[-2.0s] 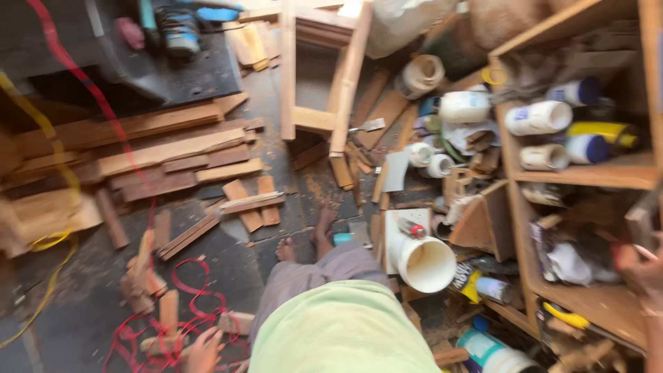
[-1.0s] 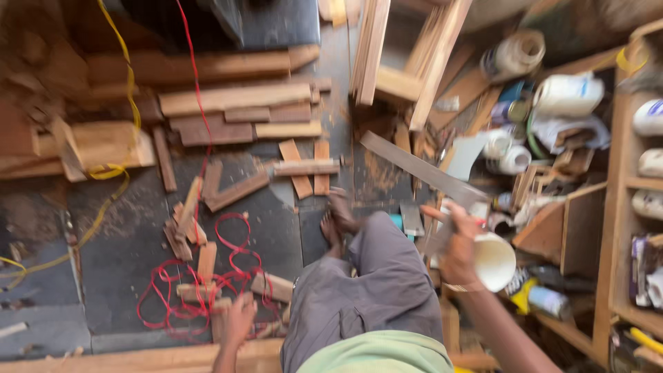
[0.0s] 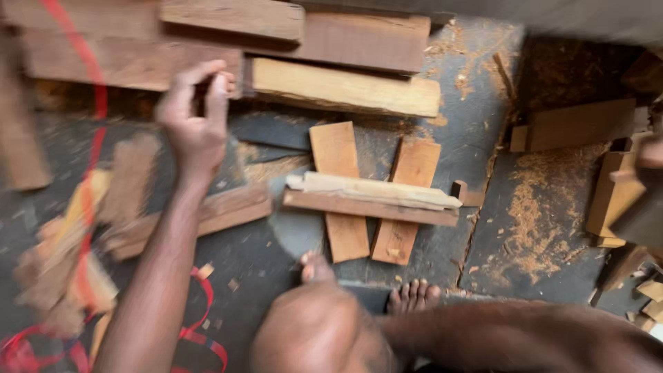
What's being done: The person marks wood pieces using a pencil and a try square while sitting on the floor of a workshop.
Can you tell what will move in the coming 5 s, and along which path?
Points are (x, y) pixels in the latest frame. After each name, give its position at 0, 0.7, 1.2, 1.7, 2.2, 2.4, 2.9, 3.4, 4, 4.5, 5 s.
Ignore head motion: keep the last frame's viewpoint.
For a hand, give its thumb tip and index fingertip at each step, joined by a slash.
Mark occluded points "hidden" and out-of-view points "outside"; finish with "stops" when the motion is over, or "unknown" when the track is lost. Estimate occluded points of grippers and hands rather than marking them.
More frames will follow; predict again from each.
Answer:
metal try square: (640, 212) (442, 29) (378, 65) (390, 79) (383, 82) (383, 84) (387, 82) (386, 82) (382, 80) stops
left hand: (220, 77)/(220, 64) (520, 100)/(477, 43) (364, 126)/(364, 68) (353, 117)/(374, 99) (356, 121)/(384, 99) (349, 122)/(386, 99) (362, 131)/(399, 92) (364, 133)/(396, 92) (355, 125)/(391, 92) stops
right hand: (500, 108)/(483, 112) (437, 126)/(446, 112) (425, 109)/(443, 47) (405, 122)/(402, 71) (402, 117)/(405, 86) (403, 117)/(406, 84) (403, 116)/(405, 87) (401, 115)/(403, 89) (402, 114)/(402, 87) (397, 114)/(397, 85) (396, 114)/(396, 85)

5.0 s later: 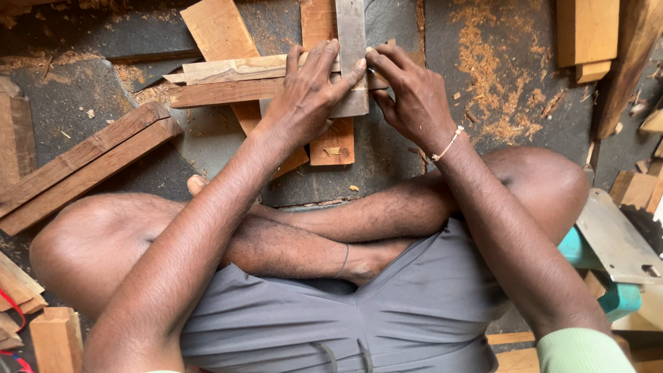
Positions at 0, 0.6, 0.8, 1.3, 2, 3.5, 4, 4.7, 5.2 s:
pencil: hidden (413, 60) (411, 50) (407, 60) (420, 59) (400, 74) (401, 76) (396, 136) (401, 126)
left hand: (330, 104)/(362, 63) (329, 100)/(364, 64) (331, 98)/(366, 61) (331, 94)/(370, 59) stops
right hand: (375, 91)/(371, 55) (393, 76)/(404, 35) (379, 56)/(384, 52) (380, 52)/(385, 54) (403, 44)/(397, 35) (388, 63)/(390, 66) (392, 69)/(389, 67) (387, 125)/(380, 111) (395, 112)/(387, 101)

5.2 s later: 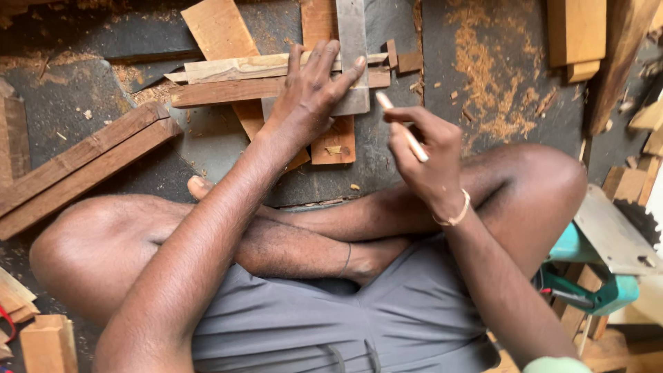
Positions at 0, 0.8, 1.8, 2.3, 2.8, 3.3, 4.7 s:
metal try square: (353, 52) (355, 46) outside (147, 112) (183, 74) (185, 74) (189, 75)
pencil: (403, 127) (455, 71) (421, 131) (250, 114) (240, 94) (246, 91) (216, 90)
left hand: (331, 93)/(363, 60) (329, 91)/(363, 58) (362, 100)/(384, 34) (202, 166)/(196, 140) (221, 116)/(225, 117) (209, 111)/(222, 110) (212, 109)/(227, 109)
right hand: (397, 115)/(389, 103) (433, 65)/(423, 64) (366, 114)/(376, 119) (259, 200)/(220, 148) (253, 143)/(221, 119) (255, 134)/(222, 108) (259, 132)/(203, 94)

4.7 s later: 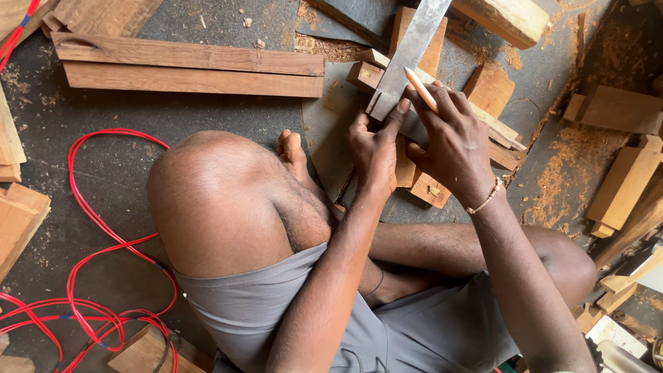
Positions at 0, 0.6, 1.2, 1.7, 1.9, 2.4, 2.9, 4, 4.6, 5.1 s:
metal try square: (408, 60) (406, 60) (404, 59) (404, 58) (407, 42) (414, 31) (417, 28) (440, 4) outside outside
pencil: (422, 91) (421, 89) (424, 82) (423, 77) (436, 64) (500, 69) (616, 21) (422, 43) (442, 18) (430, 43)
left hand: (406, 103)/(393, 105) (406, 103)/(394, 104) (400, 100)/(390, 103) (407, 106)/(356, 98) (389, 131)/(405, 75) (405, 99)/(439, 64) (393, 96)/(436, 71) (410, 87)/(426, 70) (425, 92)/(445, 70) (408, 81)/(422, 61)
right hand: (415, 147)/(412, 86) (414, 147)/(410, 84) (412, 146)/(409, 82) (407, 146)/(410, 84) (410, 144)/(416, 80) (409, 141)/(461, 57) (545, 48)/(551, 78) (412, 65)/(407, 51) (433, 31)/(433, 20) (418, 67)/(415, 46)

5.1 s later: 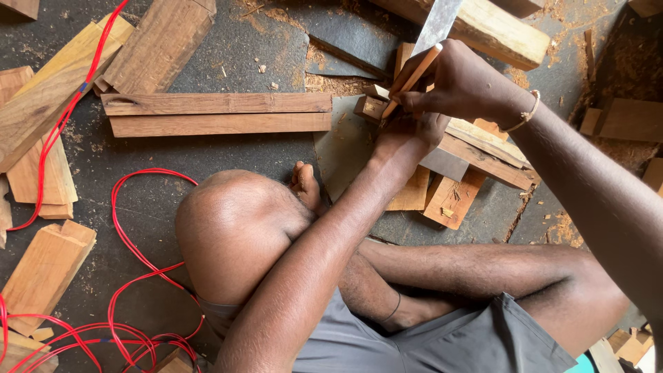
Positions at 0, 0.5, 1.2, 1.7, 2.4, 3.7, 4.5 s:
metal try square: (433, 33) (418, 65) (439, 92) (638, 183) (635, 179) (640, 185) (640, 185)
pencil: (411, 82) (588, 13) (491, 161) outside (629, 182) (499, 128) (598, 139)
pair of wood strips, one pale and one brown: (450, 138) (450, 138) (450, 138) (450, 138) (438, 144) (447, 146) (443, 146)
left hand: (406, 110)/(416, 92) (407, 130)/(439, 103) (442, 146)/(472, 123) (469, 157)/(514, 138) (446, 144)/(477, 132) (444, 187)/(486, 119) (446, 164)/(477, 123)
right hand: (403, 104)/(398, 85) (477, 76)/(478, 45) (454, 170)/(461, 158) (600, 229)/(613, 208) (580, 179)/(588, 168) (476, 187)/(492, 147) (515, 179)/(566, 133)

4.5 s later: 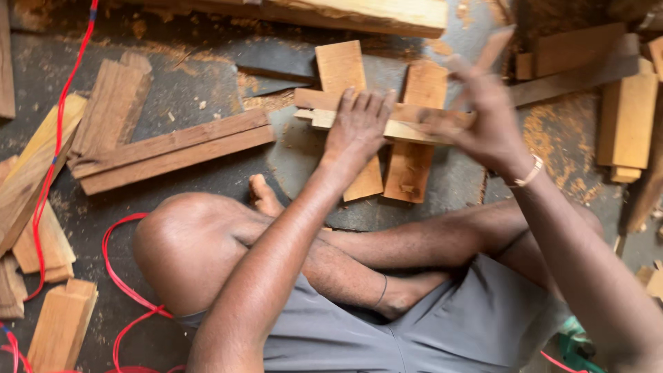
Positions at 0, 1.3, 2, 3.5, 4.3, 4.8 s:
metal try square: (544, 89) outside (483, 122) (489, 119) (483, 118) (482, 117)
pencil: (485, 60) outside (456, 185) (434, 183) stops
pair of wood strips, one pale and one brown: (381, 118) (383, 111) (386, 114) (394, 124) stops
left hand: (384, 134)/(391, 87) (376, 126)/(382, 83) (371, 125)/(385, 87) (434, 184)/(467, 121) (427, 177)/(461, 129) (427, 174)/(457, 129)
right hand: (431, 127)/(452, 67) outside (428, 160)/(437, 157) (461, 155)/(452, 148) (455, 158)/(448, 149) (456, 157)/(448, 149)

